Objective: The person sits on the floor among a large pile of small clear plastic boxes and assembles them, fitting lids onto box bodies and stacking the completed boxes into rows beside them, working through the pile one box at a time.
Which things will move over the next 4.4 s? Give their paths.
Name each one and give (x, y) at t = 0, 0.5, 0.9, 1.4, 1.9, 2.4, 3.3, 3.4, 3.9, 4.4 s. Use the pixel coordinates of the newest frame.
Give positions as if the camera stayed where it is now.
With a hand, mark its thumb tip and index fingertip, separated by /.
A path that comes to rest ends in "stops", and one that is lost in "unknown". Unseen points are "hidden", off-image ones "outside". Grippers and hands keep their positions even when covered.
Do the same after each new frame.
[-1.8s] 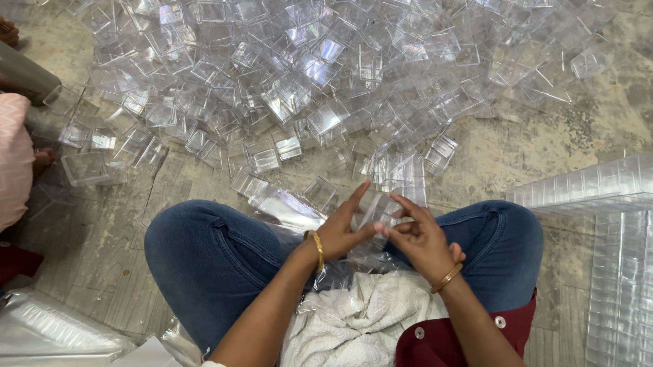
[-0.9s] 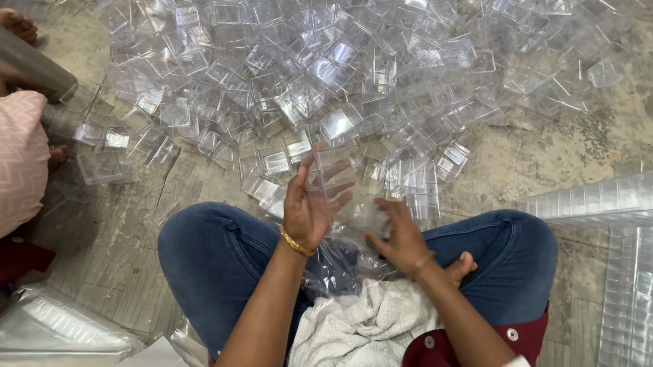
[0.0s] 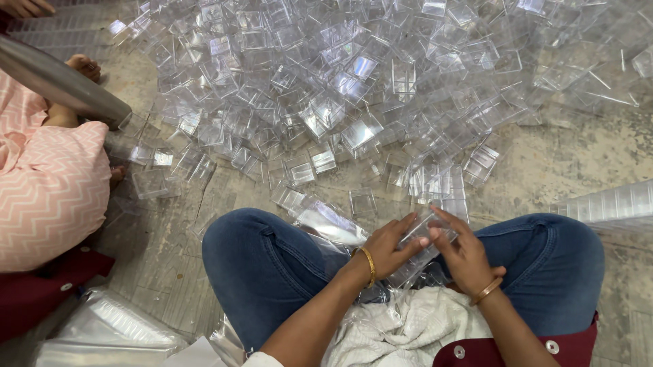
long stack of clear plastic boxes: (416, 253) (412, 251) (404, 246) (395, 241) (383, 237) (392, 221) (405, 246) (403, 247) (396, 242) (407, 244)
small clear plastic box: hidden hidden hidden hidden (423, 184) (434, 181) (441, 199) (441, 198) (468, 208) (442, 216)
left hand: (425, 244)/(413, 212) (424, 244)/(418, 208) (411, 214)/(410, 200) (391, 200)/(393, 200) (376, 191)/(373, 195) (388, 196)/(385, 193) (420, 223)/(413, 204) (419, 223)/(411, 203) (405, 210)/(395, 191) (413, 221)/(404, 192)
right hand: (434, 235)/(436, 212) (423, 243)/(430, 215) (414, 248)/(421, 207) (408, 244)/(417, 204) (413, 234)/(409, 214) (419, 195)/(458, 163) (468, 204)/(471, 187) (466, 205)/(470, 187) (487, 205)/(479, 194) (438, 219)/(446, 201)

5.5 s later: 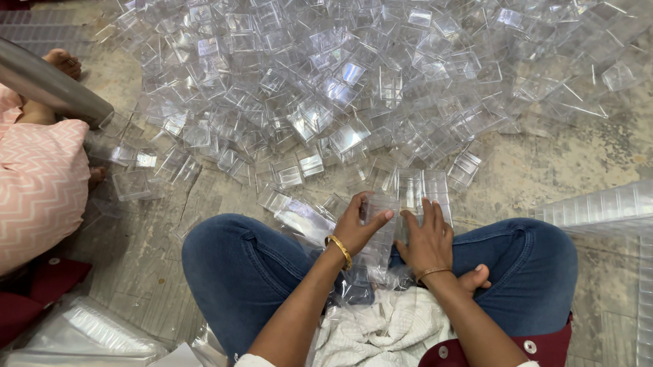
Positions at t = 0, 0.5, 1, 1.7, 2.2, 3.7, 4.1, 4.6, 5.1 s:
long stack of clear plastic boxes: (377, 234) (378, 240) (379, 240) (385, 232) (385, 235) (401, 207) (406, 211) (414, 215) (392, 238)
short stack of clear plastic boxes: (437, 191) (437, 191) (437, 191) (437, 191) (437, 191) (423, 163) (430, 167) (472, 155) hidden
small clear plastic box: (410, 192) (408, 212) (411, 214) (403, 196) (401, 205) hidden hidden hidden hidden
left hand: (392, 216)/(371, 193) (396, 223)/(372, 206) (394, 218)/(377, 197) (397, 225)/(384, 203) (392, 219)/(380, 198) (385, 216)/(382, 194) (389, 219)/(387, 200) (395, 225)/(399, 198) (393, 224)/(389, 199)
right hand: (396, 244)/(404, 211) (402, 234)/(415, 201) (403, 230)/(419, 199) (409, 216)/(417, 195) (424, 219)/(417, 201) (419, 194)/(426, 175) (437, 193)/(446, 170) (455, 175)/(470, 167) (422, 203)/(468, 170)

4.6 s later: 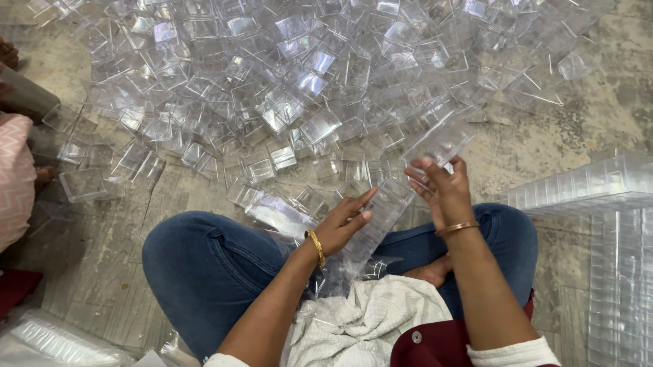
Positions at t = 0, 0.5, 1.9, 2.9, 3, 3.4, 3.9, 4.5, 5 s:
long stack of clear plastic boxes: (388, 204) (367, 228) (358, 234) (368, 215) (372, 210) (375, 211) (407, 238) (352, 213) (344, 193)
left hand: (369, 215)/(373, 188) (367, 214)/(363, 189) (351, 202)/(363, 190) (358, 209)/(353, 182) (357, 209)/(353, 182) (359, 213)/(361, 186) (346, 272)/(347, 234) (312, 179)/(287, 147) (352, 214)/(342, 179)
right hand: (425, 164)/(440, 155) (395, 192)/(438, 158) (515, 221)/(523, 212) (392, 174)/(408, 153) (389, 178)/(404, 157) (388, 185)/(392, 173) (468, 229)/(459, 189) (385, 279)/(385, 221) (371, 273)/(379, 219)

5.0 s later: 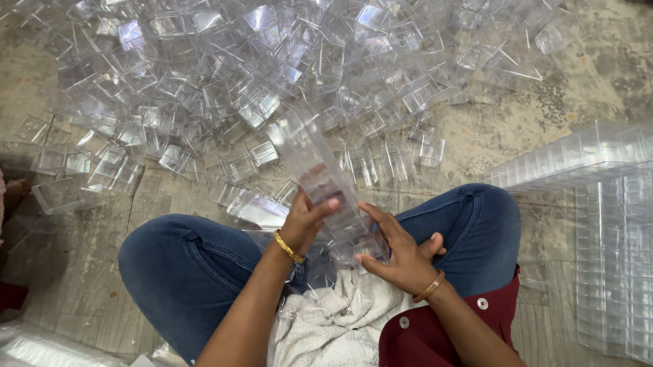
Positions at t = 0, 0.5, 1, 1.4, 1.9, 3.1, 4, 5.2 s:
long stack of clear plastic boxes: (326, 183) (315, 180) (403, 206) (381, 200) (287, 134) (305, 145) (366, 177) (384, 180)
small clear plastic box: hidden (391, 239) (455, 182) (506, 212) (544, 234) (554, 270) hidden (532, 276)
left hand: (335, 204)/(325, 170) (336, 200)/(313, 161) (361, 268)/(369, 206) (363, 253)/(361, 189) (324, 200)/(288, 155) (329, 207)/(300, 160) (357, 222)/(341, 183) (352, 227)/(344, 186)
right hand: (358, 261)/(363, 207) (389, 254)/(391, 215) (443, 182)/(464, 163) (386, 232)/(419, 165) (516, 251)/(561, 219) (535, 271)/(580, 253) (414, 155)/(431, 129) (417, 166)/(443, 130)

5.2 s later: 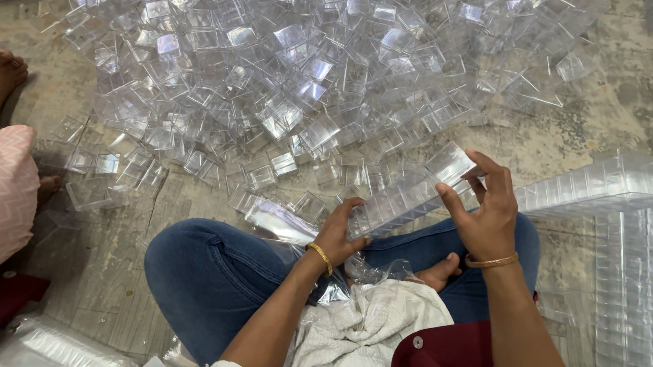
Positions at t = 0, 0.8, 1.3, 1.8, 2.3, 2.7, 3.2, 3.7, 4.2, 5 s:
long stack of clear plastic boxes: (403, 198) (402, 200) (399, 201) (414, 206) (412, 191) (396, 198) (396, 199) (397, 199) (395, 194) (419, 219)
small clear plastic box: hidden (477, 174) (473, 153) (477, 176) (488, 179) hidden hidden hidden hidden hidden
left hand: (367, 242)/(361, 201) (363, 241)/(357, 201) (362, 240)/(355, 200) (370, 248)/(368, 203) (328, 200)/(326, 175) (323, 203)/(320, 174) (328, 200)/(320, 172) (329, 199)/(319, 176) (325, 193)/(318, 172) (368, 235)/(371, 218)
right hand: (439, 186)/(468, 152) (457, 176)/(481, 140) (477, 149)/(496, 134) (499, 185)/(482, 150) (501, 197)/(486, 163) (469, 209)/(470, 166) (464, 217)/(466, 178) (463, 217)/(464, 177) (464, 213)/(469, 166) (484, 197)/(491, 157)

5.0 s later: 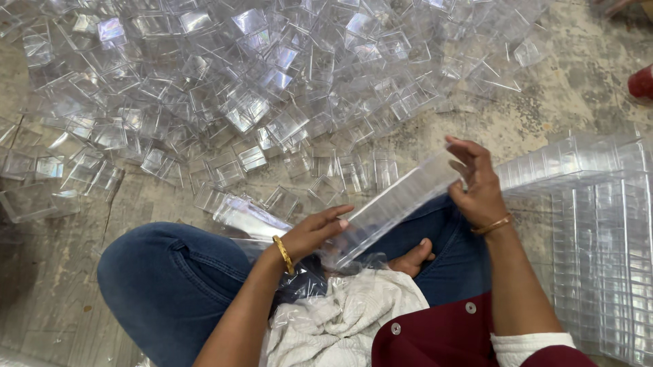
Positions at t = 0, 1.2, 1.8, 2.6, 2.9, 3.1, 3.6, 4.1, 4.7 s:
long stack of clear plastic boxes: (393, 207) (329, 158) (330, 158) (362, 180) (364, 183) (366, 186) (381, 198) (399, 190) (476, 150)
left hand: (343, 226)/(347, 209) (297, 182)/(329, 185) (300, 184)/(333, 183) (324, 198)/(351, 202) (329, 198)/(355, 207) (331, 201)/(353, 202) (344, 217)/(355, 208) (343, 222)/(344, 183) (312, 199)/(317, 182)
right hand: (453, 182)/(458, 142) (327, 245)/(333, 202) (328, 243)/(334, 201) (362, 212)/(379, 169) (369, 209)/(384, 170) (375, 207)/(387, 172) (422, 184)/(446, 146) (348, 237)/(365, 210) (434, 171)/(463, 177)

